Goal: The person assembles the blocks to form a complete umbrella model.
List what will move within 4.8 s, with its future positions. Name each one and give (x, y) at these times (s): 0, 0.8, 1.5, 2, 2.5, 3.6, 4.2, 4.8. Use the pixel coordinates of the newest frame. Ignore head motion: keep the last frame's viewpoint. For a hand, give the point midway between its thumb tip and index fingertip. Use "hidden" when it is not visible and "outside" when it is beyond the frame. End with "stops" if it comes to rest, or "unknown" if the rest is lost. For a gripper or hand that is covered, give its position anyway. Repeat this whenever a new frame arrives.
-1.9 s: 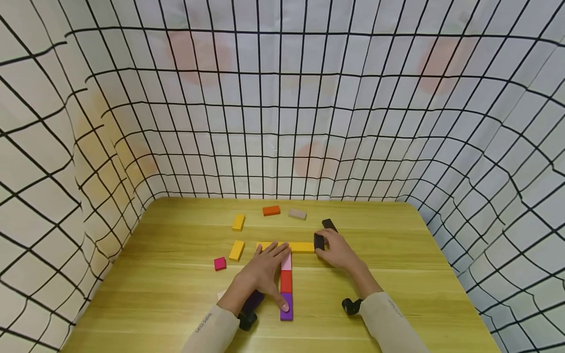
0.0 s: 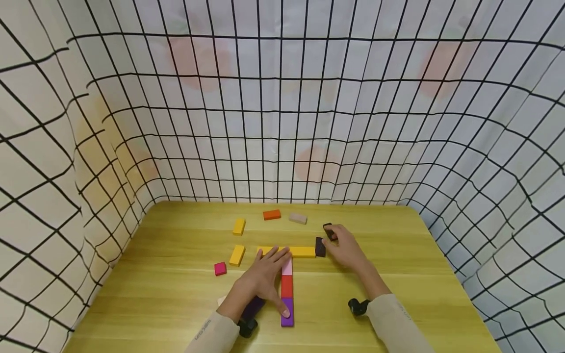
black rectangular block: (329, 231) (332, 231) (329, 229) (321, 227) (317, 227) hidden (314, 229) (313, 228)

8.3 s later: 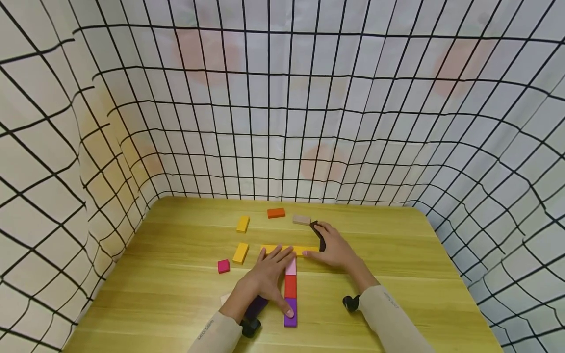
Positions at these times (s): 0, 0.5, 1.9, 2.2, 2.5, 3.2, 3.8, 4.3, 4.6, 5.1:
yellow rectangular block: (241, 253) (241, 253) (240, 253) (241, 253) (241, 252) (247, 243) (254, 239) stops

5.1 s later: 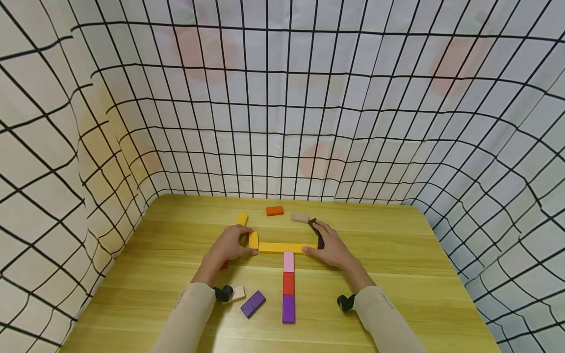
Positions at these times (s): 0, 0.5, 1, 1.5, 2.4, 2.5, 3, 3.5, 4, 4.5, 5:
yellow rectangular block: (242, 220) (242, 220) (242, 220) (242, 220) (241, 222) (241, 222) (240, 222) (250, 218) (259, 219) (262, 222) (263, 223)
left hand: (260, 241) (260, 241) (259, 226) (249, 216) (247, 223) (247, 223) (247, 222) (255, 219) (264, 219) stops

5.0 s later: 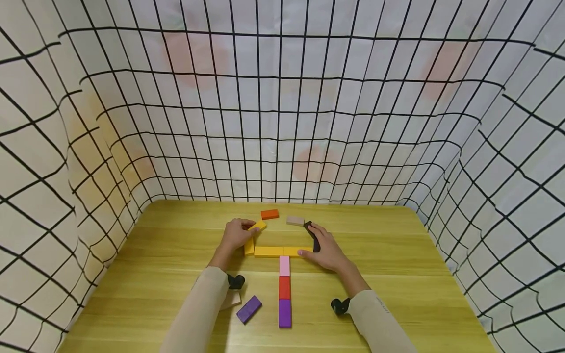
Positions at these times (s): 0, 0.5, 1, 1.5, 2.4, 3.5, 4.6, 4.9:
left hand: (262, 226) (262, 226) (262, 225) (266, 220) (273, 213) (280, 221) (277, 222) (281, 226)

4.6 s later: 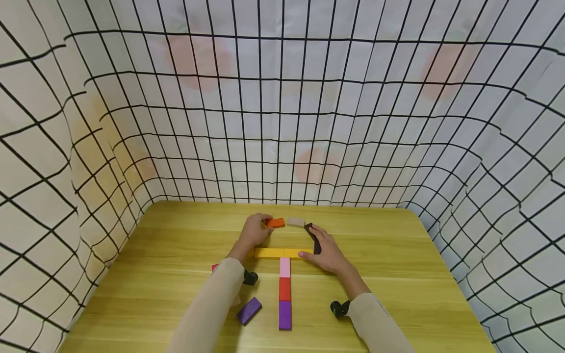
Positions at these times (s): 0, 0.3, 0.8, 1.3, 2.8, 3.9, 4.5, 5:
left hand: (278, 223) (282, 226) (288, 249) unknown

